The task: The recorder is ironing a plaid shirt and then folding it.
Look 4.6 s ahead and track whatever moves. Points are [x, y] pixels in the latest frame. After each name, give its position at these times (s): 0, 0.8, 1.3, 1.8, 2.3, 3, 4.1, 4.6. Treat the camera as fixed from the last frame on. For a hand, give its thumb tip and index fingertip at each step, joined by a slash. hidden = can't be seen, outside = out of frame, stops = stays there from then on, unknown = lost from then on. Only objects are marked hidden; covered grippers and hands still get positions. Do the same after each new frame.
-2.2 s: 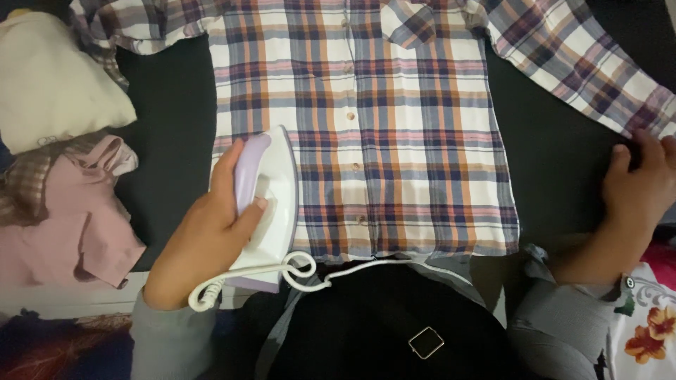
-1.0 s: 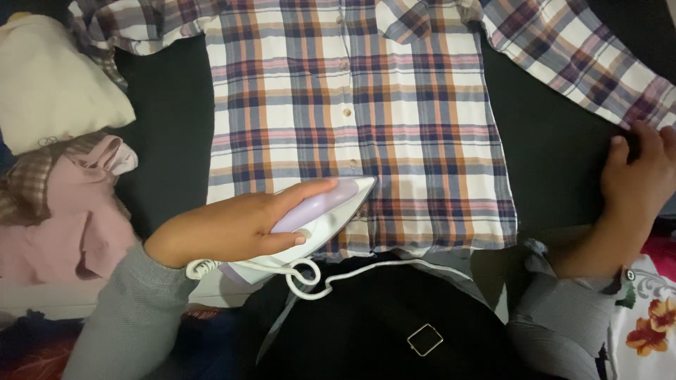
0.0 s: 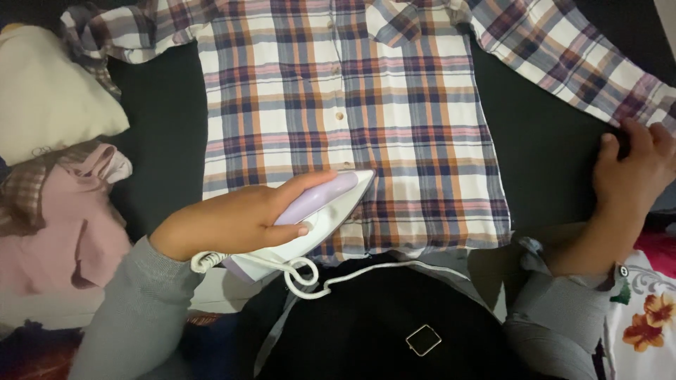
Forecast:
white and lilac iron: [306, 220] [292, 248] [316, 236] [423, 149] [475, 168] [455, 99] [428, 153] [411, 135]
left hand: [305, 233]/[333, 170] [262, 285]/[320, 240] [317, 262]/[338, 183] [454, 206]/[429, 101] [244, 120]/[225, 90] [220, 116]/[208, 119] [218, 115]/[205, 115] [219, 117]/[204, 115]
right hand: [613, 154]/[626, 137] [620, 154]/[635, 136] [655, 139]/[663, 119] [435, 222]/[464, 131] [493, 180]/[517, 108] [460, 90]/[473, 29] [442, 151]/[443, 88] [420, 130]/[428, 66]

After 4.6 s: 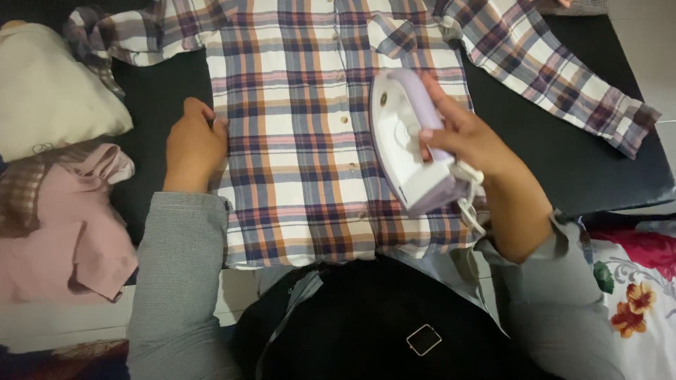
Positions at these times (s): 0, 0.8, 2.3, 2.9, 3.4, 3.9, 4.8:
white and lilac iron: [413, 140] [402, 163] [401, 183] [433, 194] [469, 183] [475, 173] [454, 125]
right hand: [423, 135]/[428, 76] [412, 162]/[409, 102] [409, 190]/[412, 129] [447, 202]/[453, 144] [489, 189]/[500, 134] [497, 171]/[511, 117] [471, 114]/[480, 61]

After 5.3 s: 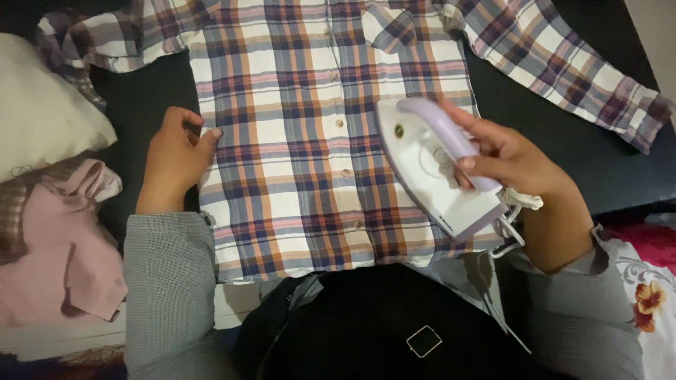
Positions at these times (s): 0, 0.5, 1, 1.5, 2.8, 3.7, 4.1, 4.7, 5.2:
white and lilac iron: [440, 167] [385, 95] [384, 90] [382, 85] [386, 114] [395, 179] [399, 183] [430, 130] [457, 141]
right hand: [463, 163]/[449, 104] [387, 87]/[389, 30] [384, 78]/[388, 20] [384, 72]/[384, 15] [387, 103]/[390, 47] [403, 178]/[402, 119] [405, 185]/[405, 127] [440, 122]/[455, 69] [469, 131]/[482, 77]

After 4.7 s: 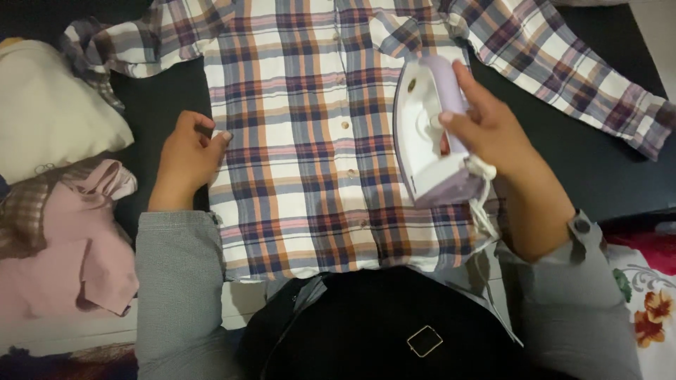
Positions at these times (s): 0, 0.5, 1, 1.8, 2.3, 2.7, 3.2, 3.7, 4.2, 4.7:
white and lilac iron: [435, 129] [462, 139] [473, 141] [485, 146] [485, 153] [480, 157] [467, 155] [443, 160] [425, 168] [415, 172]
right hand: [446, 120]/[461, 68] [475, 129]/[487, 76] [488, 130]/[503, 78] [498, 134]/[507, 80] [499, 145]/[509, 94] [496, 147]/[507, 98] [485, 145]/[492, 95] [457, 148]/[459, 99] [437, 157]/[435, 106] [426, 163]/[422, 112]

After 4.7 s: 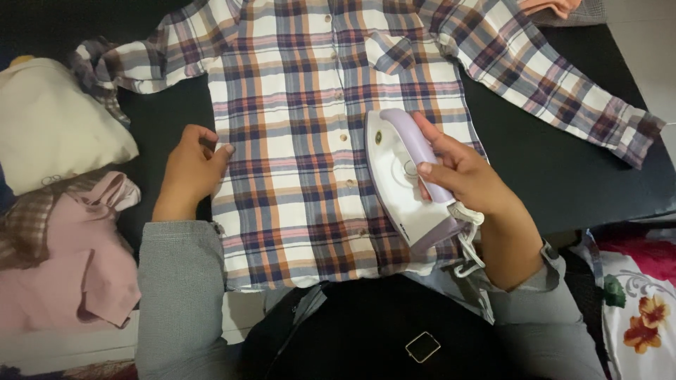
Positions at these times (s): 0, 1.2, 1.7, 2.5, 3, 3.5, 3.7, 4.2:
white and lilac iron: [410, 177] [621, 169] [627, 183] [636, 179] stops
plaid shirt: [344, 136] [344, 136] [344, 136] [342, 139] [364, 151] [366, 154] [366, 157] [331, 193]
left hand: [229, 149]/[212, 141] [229, 149]/[210, 142] [228, 150]/[211, 142] [223, 154]/[207, 138] [281, 272]/[288, 252] [270, 93]/[270, 61] [259, 99]/[260, 83] [207, 214]/[195, 190]
right hand: [420, 169]/[416, 120] outside/[675, 204] [662, 204]/[655, 202] [492, 214]/[499, 213] [573, 213]/[581, 212] [532, 261]/[541, 204] [538, 257]/[547, 204] [555, 216]/[571, 179]

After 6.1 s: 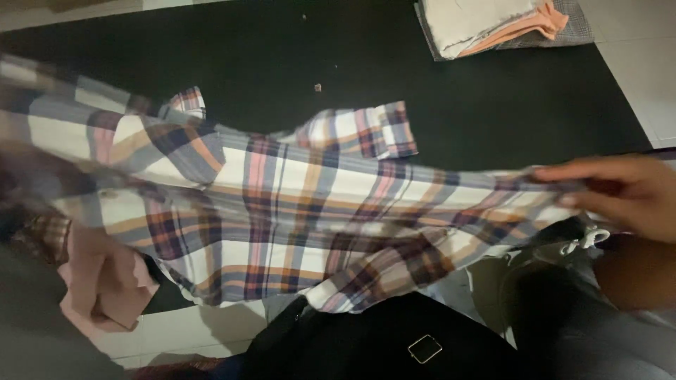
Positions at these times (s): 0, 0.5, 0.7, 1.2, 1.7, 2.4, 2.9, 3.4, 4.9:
white and lilac iron: [623, 193] [623, 193] [623, 193] [623, 193] [623, 193] [623, 193] [623, 193] [623, 193] [461, 147]
plaid shirt: [285, 206] [307, 192] [268, 67] [316, 129] [319, 146] stops
right hand: [568, 200]/[544, 172] [530, 83]/[526, 67] [515, 38]/[519, 39] [501, 98]/[513, 88] [497, 125]/[508, 100] [440, 156]/[454, 106] [447, 174]/[452, 126] unknown

